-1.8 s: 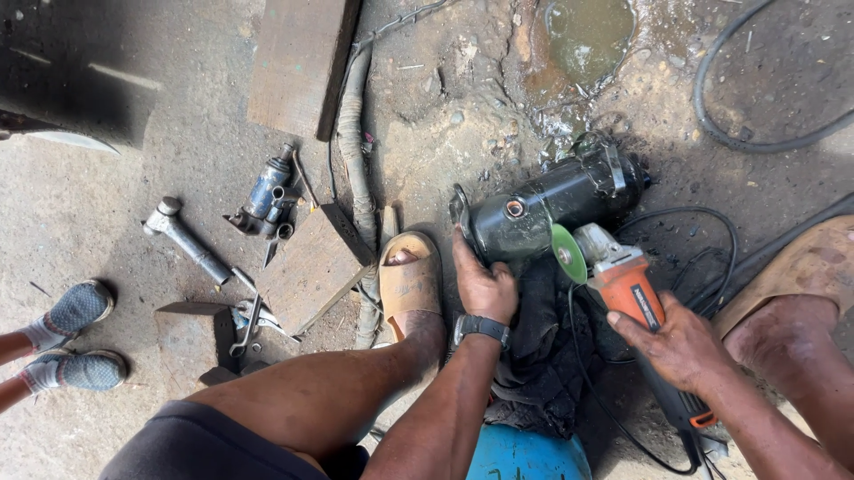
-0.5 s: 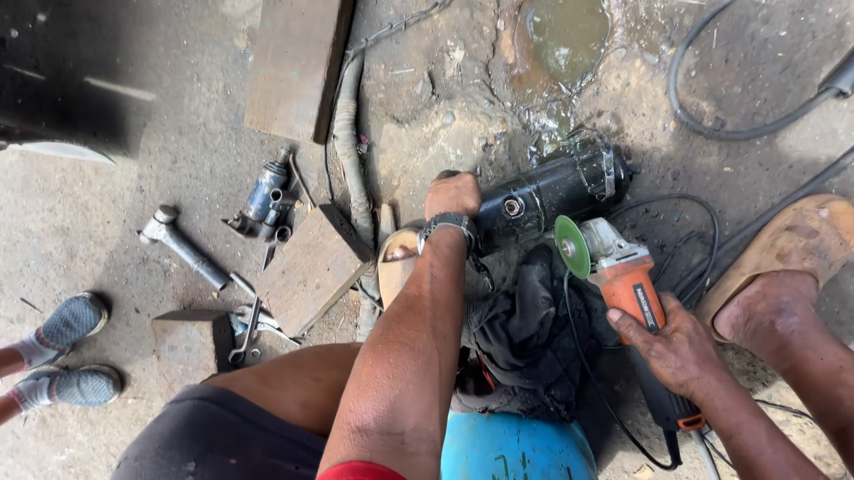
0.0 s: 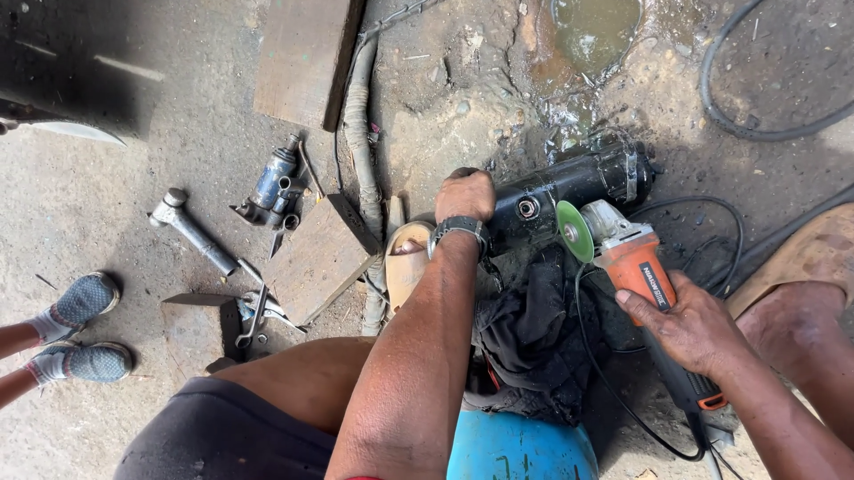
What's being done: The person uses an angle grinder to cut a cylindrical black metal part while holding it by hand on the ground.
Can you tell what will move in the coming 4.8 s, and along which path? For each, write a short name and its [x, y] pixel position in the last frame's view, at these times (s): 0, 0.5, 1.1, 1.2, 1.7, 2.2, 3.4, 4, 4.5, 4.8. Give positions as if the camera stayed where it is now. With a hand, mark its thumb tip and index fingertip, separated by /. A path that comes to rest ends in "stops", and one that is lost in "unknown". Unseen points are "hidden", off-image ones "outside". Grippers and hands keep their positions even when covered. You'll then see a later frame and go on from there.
orange angle grinder with green disc: [643, 280] [642, 273] [642, 278] [640, 269] [639, 272] [638, 274] [675, 296] [606, 309] [591, 299] [607, 301]
left hand: [474, 197]/[486, 193] [480, 192]/[484, 190] [483, 190]/[484, 191] [483, 190]/[486, 190] [482, 191]/[485, 193] [483, 190]/[485, 191] [488, 195]/[479, 173] [475, 209]/[458, 172] [482, 214]/[457, 178] [480, 215]/[458, 177]
right hand: [622, 294]/[641, 292] [619, 286]/[645, 280] [618, 290]/[647, 285] [616, 283]/[645, 280] [616, 286]/[644, 285] [616, 288]/[643, 288] [649, 315]/[672, 319] [585, 318]/[605, 328] [562, 308]/[599, 315] [577, 309]/[616, 317]

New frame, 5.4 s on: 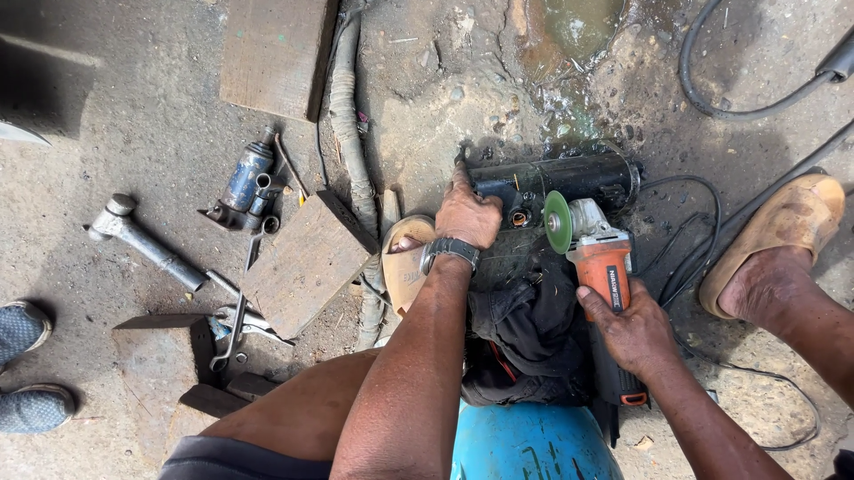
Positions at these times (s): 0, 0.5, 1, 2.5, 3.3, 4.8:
orange angle grinder with green disc: [604, 280] [604, 275] [604, 275] [625, 288] [631, 294] [634, 286]
black cylindrical metal part: [550, 188] [551, 188] [551, 186] [551, 193] [553, 211] [555, 212]
left hand: [489, 200]/[460, 164] [489, 199]/[462, 164] [491, 200]/[463, 165] [496, 230]/[479, 185] [506, 265]/[486, 219] [511, 272]/[496, 226]
right hand: [579, 290]/[611, 293] [576, 284]/[609, 287] [575, 285]/[607, 290] [608, 304]/[623, 306] [616, 308]/[626, 309] [618, 304]/[641, 297]

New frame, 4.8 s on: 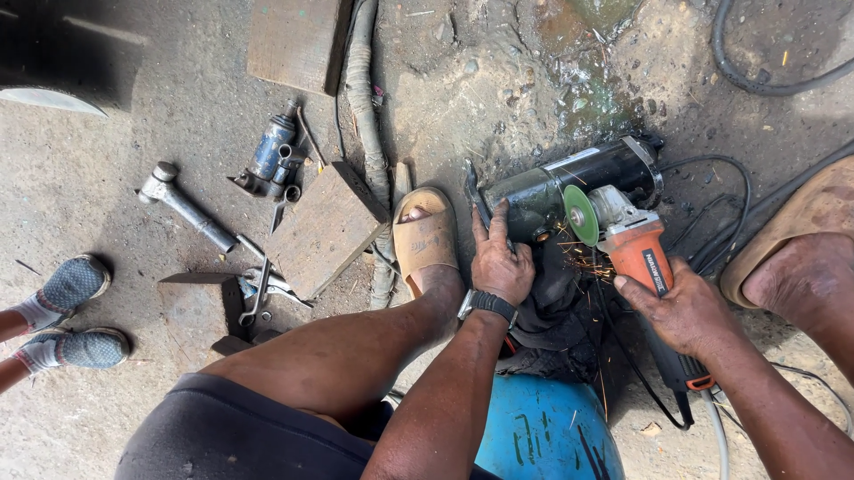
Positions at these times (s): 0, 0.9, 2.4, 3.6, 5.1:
orange angle grinder with green disc: [642, 267] [638, 271] [618, 275] [618, 268] [612, 262]
left hand: [517, 248]/[504, 202] [518, 247]/[504, 202] [498, 236]/[476, 180] [498, 237]/[478, 181] [502, 230]/[480, 175]
right hand: [622, 282]/[650, 279] [617, 289]/[645, 288] [594, 284]/[618, 294] [596, 278]/[618, 284] [587, 274]/[612, 278]

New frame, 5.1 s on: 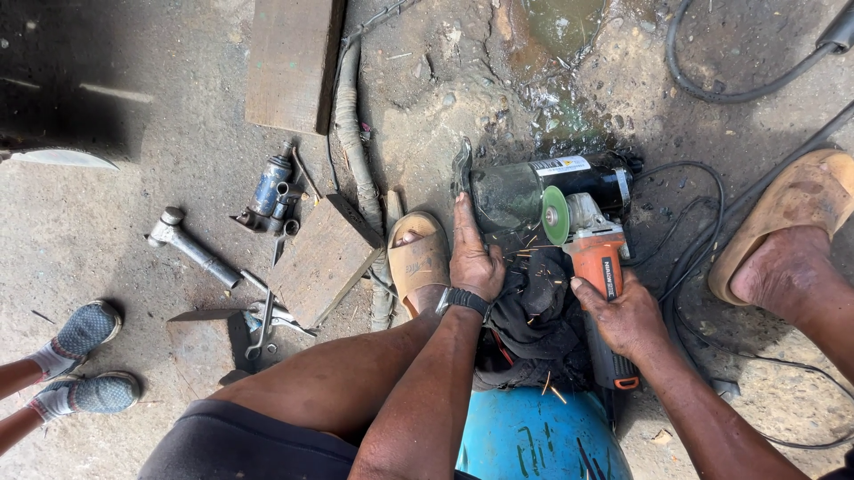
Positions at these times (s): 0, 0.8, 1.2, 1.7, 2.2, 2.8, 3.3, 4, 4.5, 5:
orange angle grinder with green disc: [598, 269] [627, 290] [610, 293] [607, 293] [604, 291] [604, 274] [603, 273] [600, 268] stops
black cylindrical metal part: [544, 188] [547, 198] [547, 205] [551, 202] [551, 202] [550, 195] stops
left hand: [490, 247]/[464, 197] [499, 238]/[455, 201] [493, 247]/[457, 212] [481, 216]/[460, 194] [480, 208]/[460, 189] [481, 200]/[462, 185] [482, 195]/[464, 183] stops
right hand: [575, 282]/[601, 285] [607, 308]/[628, 305] [590, 308]/[619, 311] [585, 307]/[613, 311] [583, 300]/[610, 308] [577, 289]/[605, 297] [575, 285]/[605, 294] [576, 281]/[605, 289] stops

